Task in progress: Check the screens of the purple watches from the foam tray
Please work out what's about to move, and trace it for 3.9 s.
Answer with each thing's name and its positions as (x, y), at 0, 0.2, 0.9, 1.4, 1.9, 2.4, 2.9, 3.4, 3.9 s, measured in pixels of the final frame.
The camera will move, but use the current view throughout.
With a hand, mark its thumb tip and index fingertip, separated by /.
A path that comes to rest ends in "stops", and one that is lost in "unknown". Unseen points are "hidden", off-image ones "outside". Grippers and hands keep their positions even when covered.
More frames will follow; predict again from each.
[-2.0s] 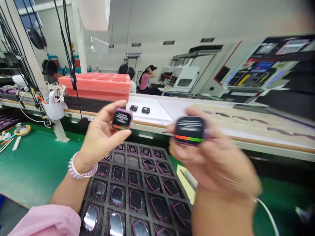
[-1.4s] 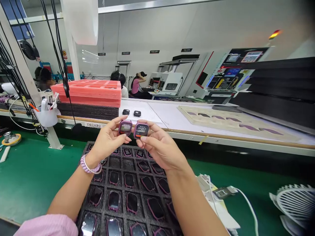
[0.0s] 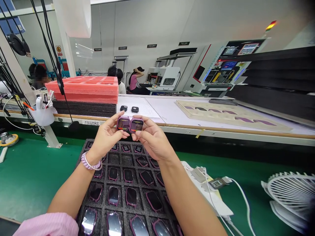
purple smartwatch: (137, 125) (137, 126) (135, 126) (136, 125) (131, 127) stops
left hand: (126, 131)/(125, 111) (127, 132)/(124, 111) (128, 130)/(124, 114) (127, 131)/(124, 114) (122, 130)/(121, 117) stops
right hand: (135, 132)/(134, 117) (135, 133)/(134, 117) (133, 133)/(132, 117) (136, 134)/(133, 118) (132, 133)/(129, 121) stops

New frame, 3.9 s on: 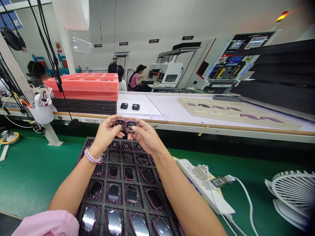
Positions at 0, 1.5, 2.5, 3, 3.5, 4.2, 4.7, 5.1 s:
purple smartwatch: (120, 125) (114, 115) (117, 159) stops
purple smartwatch: (131, 127) (160, 122) (126, 159) stops
left hand: (122, 126)/(121, 117) (112, 120)/(111, 103) (120, 160)/(118, 154) (119, 168)/(118, 153) stops
right hand: (130, 128)/(128, 120) (161, 125)/(156, 117) (127, 160)/(124, 153) (125, 166)/(124, 153) stops

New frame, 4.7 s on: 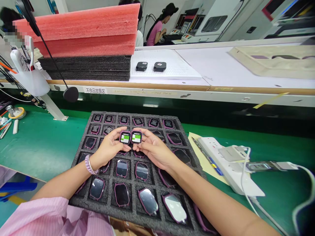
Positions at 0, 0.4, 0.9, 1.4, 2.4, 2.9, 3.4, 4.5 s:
left hand: (127, 146)/(127, 128) (127, 146)/(127, 128) (127, 146)/(126, 128) (126, 146)/(126, 127) (122, 136)/(126, 128) stops
right hand: (137, 145)/(134, 130) (138, 145)/(134, 131) (137, 146)/(134, 131) (137, 146)/(134, 131) (136, 146)/(134, 130) (140, 139)/(135, 131) stops

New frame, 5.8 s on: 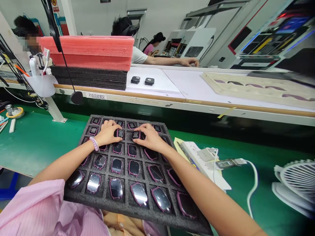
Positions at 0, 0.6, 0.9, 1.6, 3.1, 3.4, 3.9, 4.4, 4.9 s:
purple smartwatch: hidden (149, 139) (151, 131) (117, 131) stops
purple smartwatch: (164, 140) (162, 141) (164, 135) (125, 131) (127, 133) (127, 133) (127, 133) (128, 133) (129, 131)
left hand: (120, 139)/(120, 130) (153, 140)/(147, 137) (151, 134)/(150, 131) (121, 136)/(120, 126) (121, 138)/(120, 128) (121, 137)/(120, 128) (120, 138)/(120, 127) (120, 138)/(120, 127) (122, 136)/(119, 125)
right hand: (134, 139)/(133, 131) (160, 138)/(163, 140) (158, 135)/(159, 134) (129, 135)/(124, 128) (131, 138)/(125, 130) (132, 139)/(126, 130) (132, 138)/(126, 130) (132, 138)/(126, 130) (132, 136)/(126, 128)

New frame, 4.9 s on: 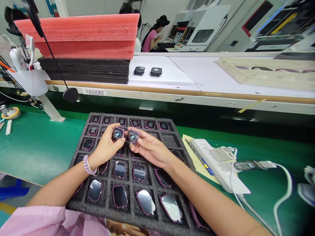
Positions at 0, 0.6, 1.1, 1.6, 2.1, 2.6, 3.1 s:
purple smartwatch: (118, 134) (123, 136) (124, 137) (124, 137) (124, 135) (126, 138) (125, 138)
purple smartwatch: (133, 136) (136, 136) (137, 137) stops
left hand: (124, 138)/(120, 126) (126, 138)/(125, 128) (126, 140)/(126, 131) (127, 139)/(126, 131) (126, 143)/(126, 127) (125, 139)/(128, 130) (125, 138)/(127, 131)
right hand: (136, 139)/(128, 129) (136, 138)/(133, 130) stops

